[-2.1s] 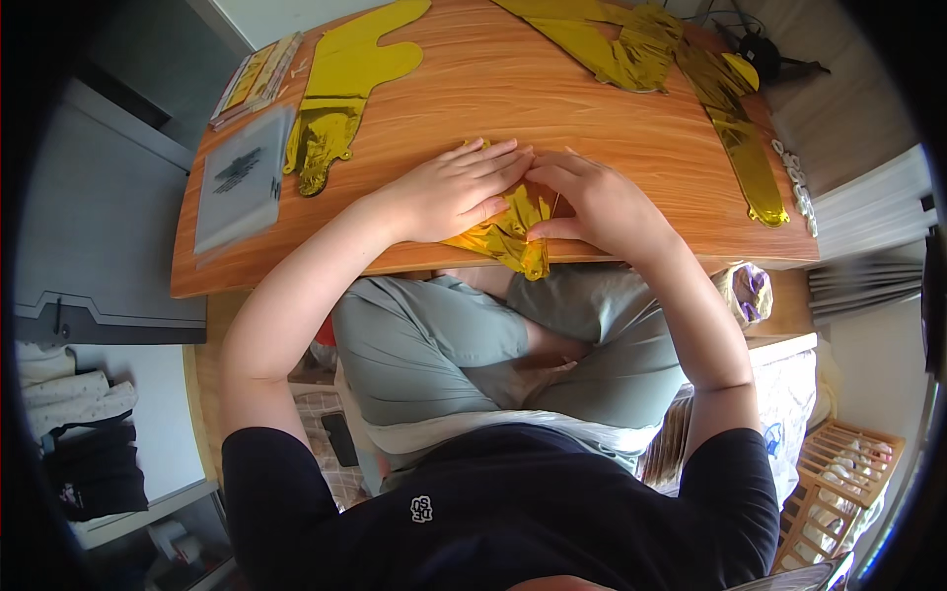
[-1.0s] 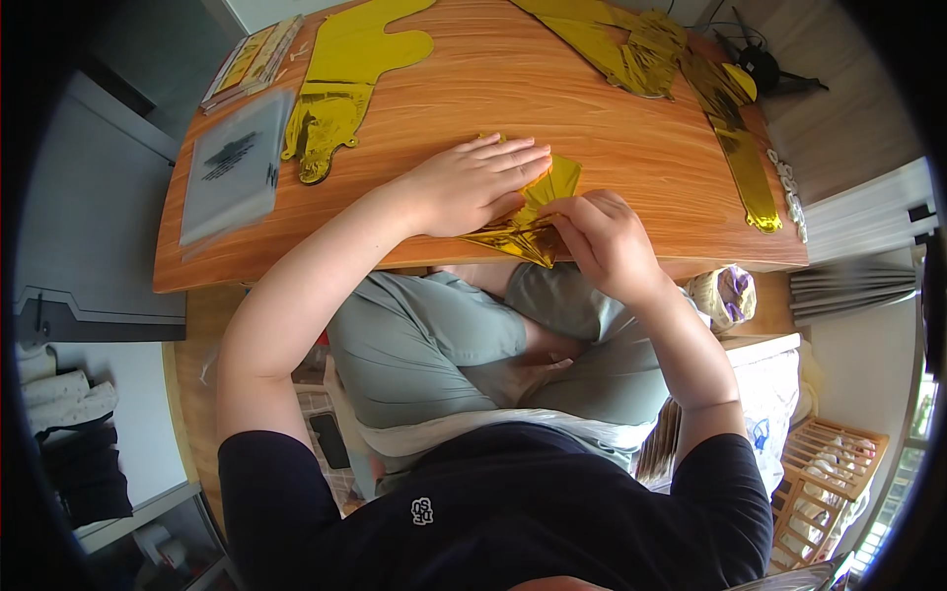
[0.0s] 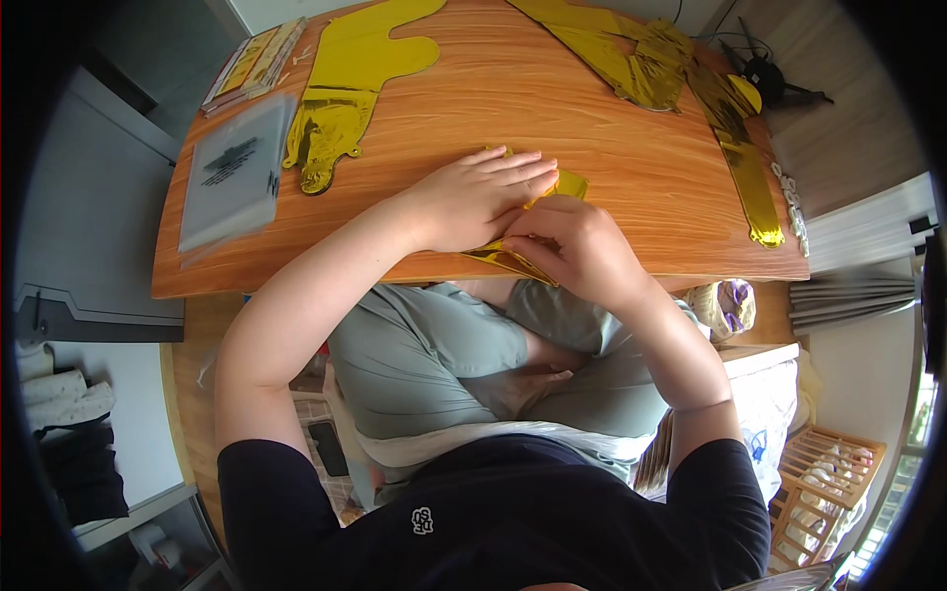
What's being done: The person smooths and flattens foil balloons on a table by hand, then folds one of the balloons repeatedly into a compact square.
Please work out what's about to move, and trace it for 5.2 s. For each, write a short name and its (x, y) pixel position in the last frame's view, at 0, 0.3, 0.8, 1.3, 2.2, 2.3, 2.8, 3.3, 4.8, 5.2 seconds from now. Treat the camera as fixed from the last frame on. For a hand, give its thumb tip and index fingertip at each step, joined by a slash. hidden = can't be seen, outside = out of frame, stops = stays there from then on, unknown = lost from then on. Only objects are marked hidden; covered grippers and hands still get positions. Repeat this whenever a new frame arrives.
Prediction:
left hand: (522, 214)/(551, 174) (511, 186)/(550, 130) (436, 265)/(438, 244) (438, 276)/(440, 242) (507, 308)/(501, 245) (512, 310)/(500, 244) (536, 304)/(508, 238) (527, 295)/(506, 237) (507, 260)/(535, 187) (501, 274)/(540, 189)
right hand: (515, 248)/(514, 236) (511, 234)/(512, 225) (509, 232)/(513, 223) (505, 233)/(509, 224) (507, 230)/(510, 212) (507, 227)/(510, 204) (559, 226)/(559, 183) (557, 226)/(556, 210) (543, 269)/(539, 246) (538, 248)/(539, 230)

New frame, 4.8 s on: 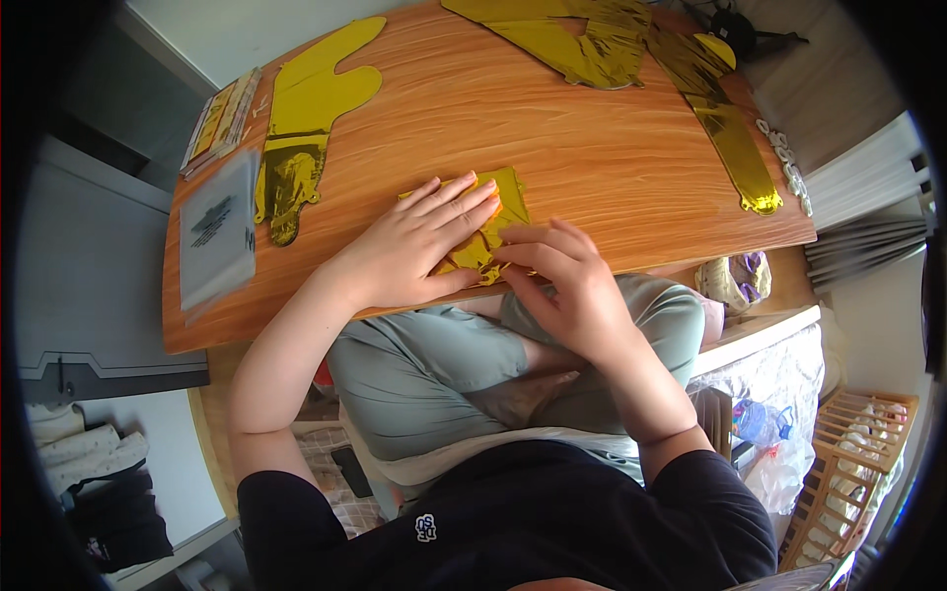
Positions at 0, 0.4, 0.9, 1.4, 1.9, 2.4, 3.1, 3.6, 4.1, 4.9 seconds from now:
left hand: (477, 278)/(494, 198) (474, 292)/(499, 199) (467, 241)/(491, 190) (452, 207)/(479, 176) unknown
right hand: (510, 283)/(500, 261) (503, 262)/(500, 244) (527, 234)/(542, 203) (516, 233)/(525, 201) (517, 226)/(511, 197) (519, 230)/(514, 213) (533, 252)/(532, 240) (548, 266)/(555, 245) (544, 268)/(550, 251) (554, 273)/(557, 255)

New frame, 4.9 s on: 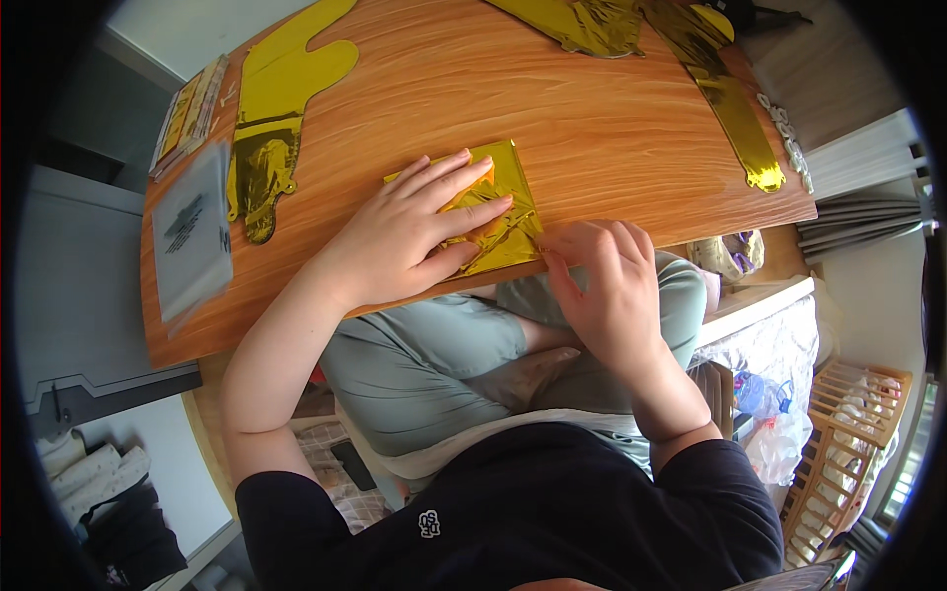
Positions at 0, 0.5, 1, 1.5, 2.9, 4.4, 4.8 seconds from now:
gold foil balloon: (473, 216) (474, 215) (474, 216) (474, 215) (478, 213) (464, 208) (451, 203)
right hand: (558, 256)/(563, 238) (553, 261)/(556, 244) (562, 285)/(556, 255) (575, 282)/(556, 269) (558, 151)/(525, 145) (496, 279)/(474, 235) (493, 276)/(462, 244)

